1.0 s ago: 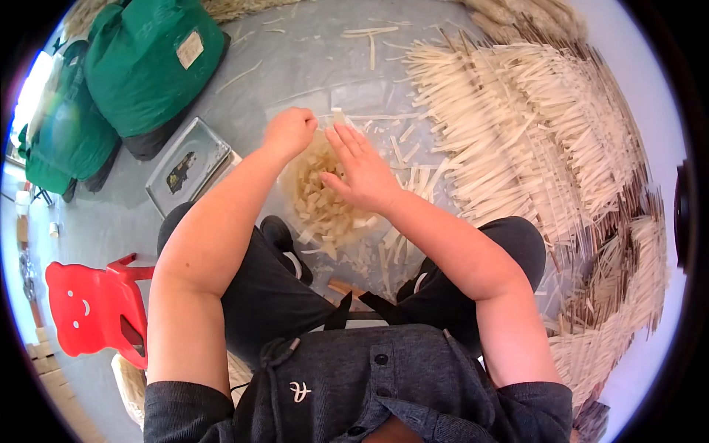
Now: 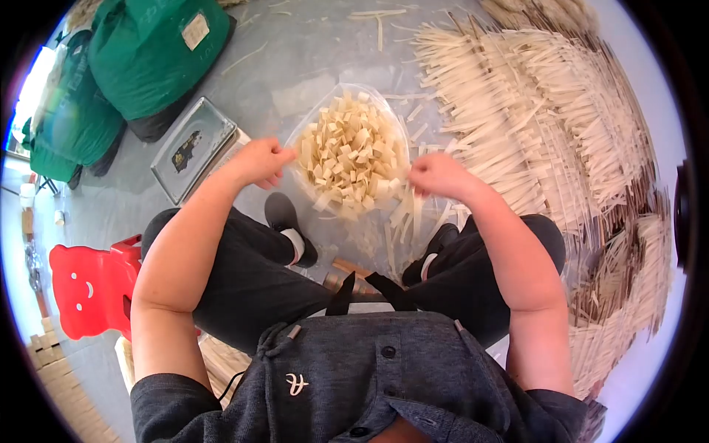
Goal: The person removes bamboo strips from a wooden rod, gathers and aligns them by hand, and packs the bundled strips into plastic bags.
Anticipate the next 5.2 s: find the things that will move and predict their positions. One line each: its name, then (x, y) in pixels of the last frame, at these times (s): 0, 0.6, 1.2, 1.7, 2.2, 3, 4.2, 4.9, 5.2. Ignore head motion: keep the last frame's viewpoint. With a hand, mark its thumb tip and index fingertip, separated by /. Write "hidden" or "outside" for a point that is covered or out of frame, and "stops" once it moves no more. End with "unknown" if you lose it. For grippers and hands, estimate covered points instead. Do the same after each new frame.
clear plastic bag of bamboo strips: (349, 153) (357, 148) (353, 147) (351, 147) (353, 145) (357, 147) (369, 143) (352, 126) (340, 125)
left hand: (297, 153)/(282, 164) (315, 178)/(315, 184) (309, 193)/(303, 192) (308, 194)/(298, 186) (314, 202)/(305, 197) (319, 201)/(317, 199) (333, 174)/(336, 198) (280, 98)/(278, 128) (258, 79)/(261, 111)
right hand: (404, 171)/(411, 175) (366, 199)/(367, 192) (335, 210)/(322, 196) (339, 213)/(326, 203) (341, 210)/(334, 204) (342, 200)/(339, 190) (412, 165)/(414, 151) (415, 110)/(416, 131) (407, 98)/(411, 118)

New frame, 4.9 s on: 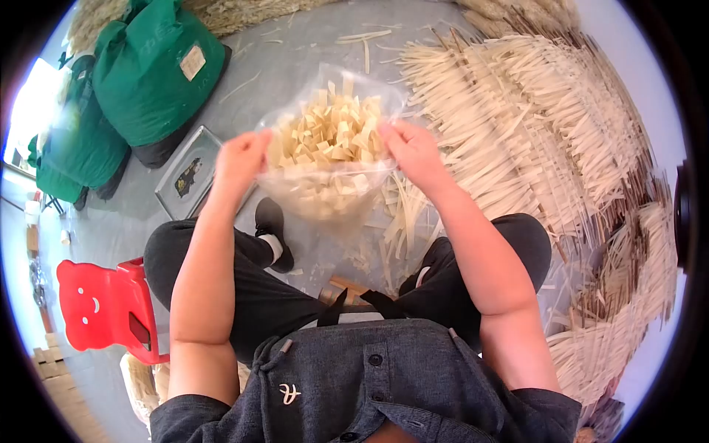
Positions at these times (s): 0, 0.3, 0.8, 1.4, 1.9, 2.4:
clear plastic bag of bamboo strips: (328, 147) (314, 148) (338, 146) (417, 174) (325, 191) (333, 194)
left hand: (264, 126)/(265, 153) (243, 111)/(248, 139) (285, 108)/(280, 130) (366, 149)/(363, 170) (210, 210)/(209, 213) (134, 341)/(124, 338)
right hand: (383, 128)/(387, 147) (370, 117)/(378, 136) (383, 132)/(385, 154) (472, 144)/(470, 161) (405, 159)/(417, 178) (408, 156)/(422, 175)

